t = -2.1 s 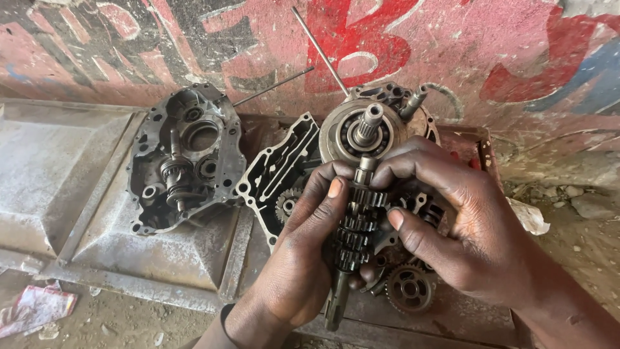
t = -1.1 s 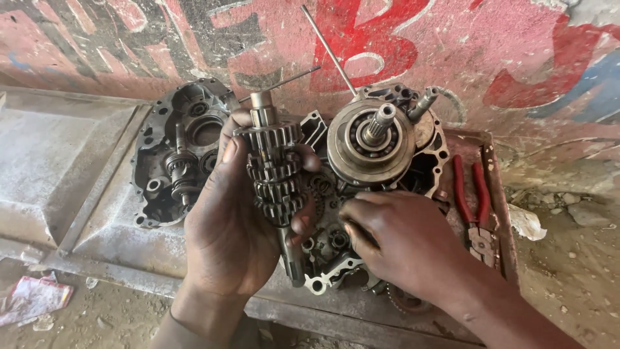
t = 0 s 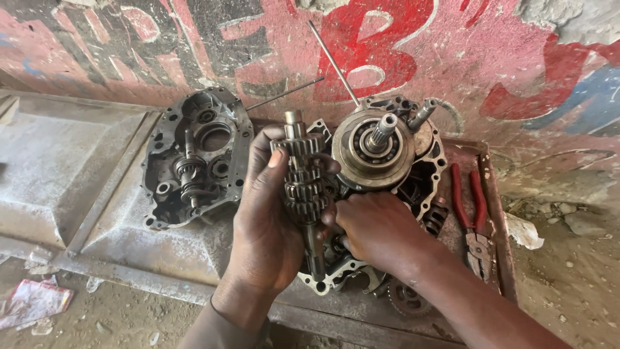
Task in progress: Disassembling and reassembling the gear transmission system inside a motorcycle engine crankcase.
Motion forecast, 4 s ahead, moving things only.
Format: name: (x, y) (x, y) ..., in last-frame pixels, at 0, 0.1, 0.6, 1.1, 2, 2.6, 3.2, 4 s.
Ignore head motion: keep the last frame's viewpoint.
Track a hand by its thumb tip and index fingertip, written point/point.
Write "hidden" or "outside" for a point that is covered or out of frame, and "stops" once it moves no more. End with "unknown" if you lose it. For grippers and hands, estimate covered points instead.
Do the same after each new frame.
transmission shaft with gear cluster: (305, 192) (313, 193) (354, 210) (351, 219) (355, 230) (355, 232) (363, 235) (370, 235)
thin metal washer: hidden hidden hidden (393, 166) (393, 165) (379, 184) (382, 194) hidden
left hand: (279, 156)/(284, 140) (292, 159)/(298, 148) (339, 191)/(351, 169) (347, 189)/(358, 175) (358, 190)/(367, 181) (356, 188)/(365, 185) (360, 194)/(374, 189) (370, 206)/(370, 208)
right hand: (353, 233)/(345, 235) (345, 243)/(340, 241) (373, 198)/(364, 182) (394, 166)/(403, 163) (397, 172)/(407, 170) (388, 189)/(379, 167) (386, 200)/(373, 185) (393, 227)/(368, 199)

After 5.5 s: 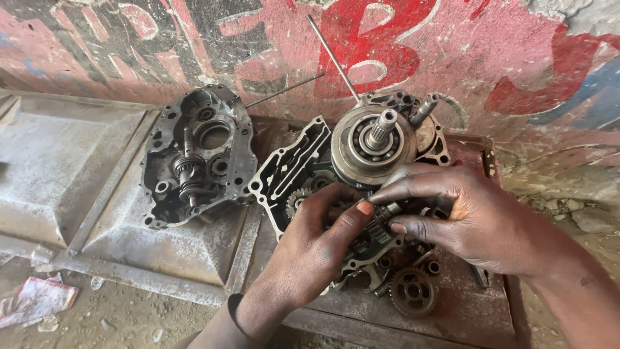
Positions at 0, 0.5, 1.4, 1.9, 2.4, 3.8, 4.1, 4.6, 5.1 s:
transmission shaft with gear cluster: (370, 237) (370, 245) (241, 189) (277, 199) (277, 199) (350, 231) (352, 233) (352, 233) (358, 234)
small pinion gear: hidden hidden hidden hidden hidden (372, 180) (373, 187) (398, 162) (379, 186)
left hand: (368, 205)/(370, 213) (375, 206)/(377, 217) (199, 150)/(250, 159) (244, 157)/(288, 169) (247, 160)/(288, 170) (339, 178)/(361, 214) (349, 181)/(368, 217) (347, 181)/(359, 223) (355, 187)/(352, 227)
right hand: (387, 230)/(368, 202) (385, 239)/(369, 210) (351, 245)/(331, 230) (361, 239)/(353, 256) (333, 240)/(332, 232) (387, 194)/(394, 181) (385, 204)/(393, 191) (412, 172)/(403, 154) (383, 178)/(365, 168)

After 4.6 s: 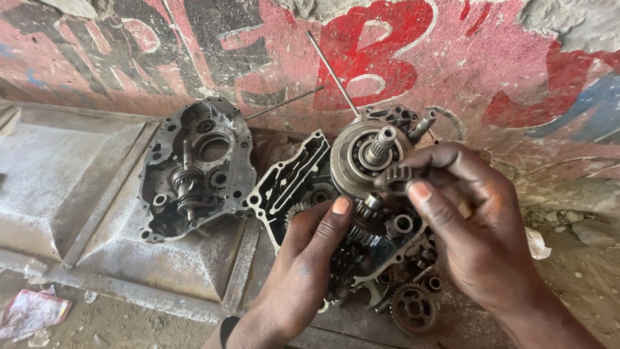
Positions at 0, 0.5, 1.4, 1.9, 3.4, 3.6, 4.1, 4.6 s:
transmission shaft with gear cluster: (353, 250) (358, 251) (364, 248) (365, 253) (278, 203) (269, 193) (269, 185) (279, 180)
small pinion gear: (398, 179) (379, 203) (380, 213) (380, 219) hidden hidden hidden hidden
left hand: (347, 197)/(359, 240) (355, 204)/(352, 244) (360, 207)/(349, 249) (361, 210)/(357, 251) (286, 210)/(295, 169) (274, 186)/(273, 187) (280, 165)/(286, 173) (305, 164)/(292, 181)
right hand: (413, 189)/(403, 171) (384, 195)/(365, 184) (390, 212)/(366, 194) (376, 232)/(358, 207) (342, 194)/(322, 169) (341, 206)/(313, 172) (339, 207)/(314, 171) (354, 208)/(321, 180)

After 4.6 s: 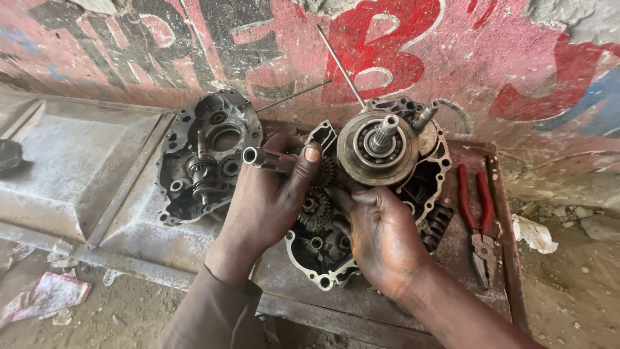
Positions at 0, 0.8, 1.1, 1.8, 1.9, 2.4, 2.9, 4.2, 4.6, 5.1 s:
transmission shaft with gear cluster: (291, 165) (310, 178) (319, 175) (305, 168) (304, 168) (307, 166) (315, 158) (302, 152) (310, 153) (312, 151)
left hand: (315, 149)/(303, 166) (338, 166)/(325, 168) (345, 167)/(323, 168) (326, 159)/(316, 164) (331, 159)/(323, 159) (337, 170)/(336, 162) (342, 164)/(353, 123) (323, 151)/(346, 137) (329, 151)/(335, 130) (334, 155)/(344, 135)
right hand: (360, 192)/(330, 167) (371, 192)/(349, 187) (373, 193)/(360, 195) (372, 184)/(342, 184) (371, 184)/(344, 184) (362, 198)/(353, 195) (361, 203)/(355, 196) (354, 208)/(322, 187) (354, 209)/(332, 185) (354, 206)/(328, 185)

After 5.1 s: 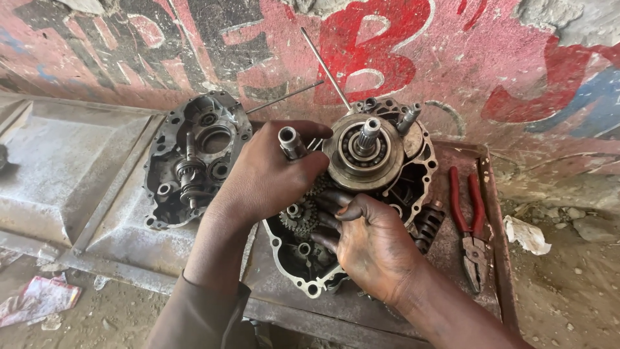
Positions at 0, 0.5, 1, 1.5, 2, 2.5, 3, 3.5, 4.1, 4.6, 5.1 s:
transmission shaft with gear cluster: (298, 155) (284, 157) (303, 153) (296, 154) (291, 170) (294, 177) (289, 182) (308, 174) (307, 170) (308, 178) (299, 173)
left hand: (320, 159)/(332, 138) (308, 153)/(325, 140) (318, 158)/(318, 117) (323, 150)/(328, 141) (322, 169)/(321, 158) (329, 174)/(319, 155) (328, 178)/(325, 160) (344, 173)/(331, 163) (342, 175)/(327, 162) (342, 182)/(331, 162) (326, 178)/(319, 177)
right hand: (341, 211)/(316, 189) (339, 213)/(329, 196) (335, 216)/(340, 205) (343, 210)/(332, 203) (341, 205)/(332, 194) (339, 202)/(335, 195) (338, 206)/(324, 190) (340, 202)/(341, 199) (343, 199)/(326, 184) (345, 198)/(330, 188) (346, 199)/(340, 199)

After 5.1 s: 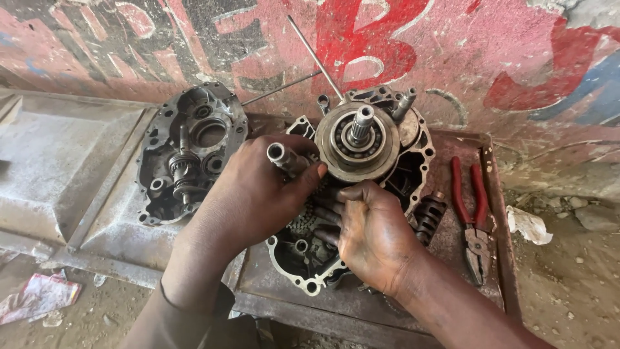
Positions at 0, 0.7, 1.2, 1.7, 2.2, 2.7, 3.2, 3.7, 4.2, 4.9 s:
transmission shaft with gear cluster: (294, 165) (292, 163) (292, 161) (285, 172) (282, 173) (279, 170) (252, 146) (356, 231) (491, 198) (457, 235)
left hand: (322, 170)/(315, 169) (315, 172)/(310, 153) (309, 174)/(308, 162) (301, 185)/(303, 165) (298, 185)/(301, 168) (302, 182)/(308, 152) (260, 126)/(266, 122) (397, 243)/(400, 166) (273, 132)/(258, 106) (251, 170)/(292, 164)
right hand: (344, 192)/(337, 191) (341, 196)/(332, 191) (337, 195)/(332, 194) (339, 197)/(329, 193) (333, 197)/(320, 189) (328, 201)/(322, 190) (325, 222)/(296, 191) (412, 173)/(389, 172) (462, 163)/(467, 143) (443, 207)/(480, 164)

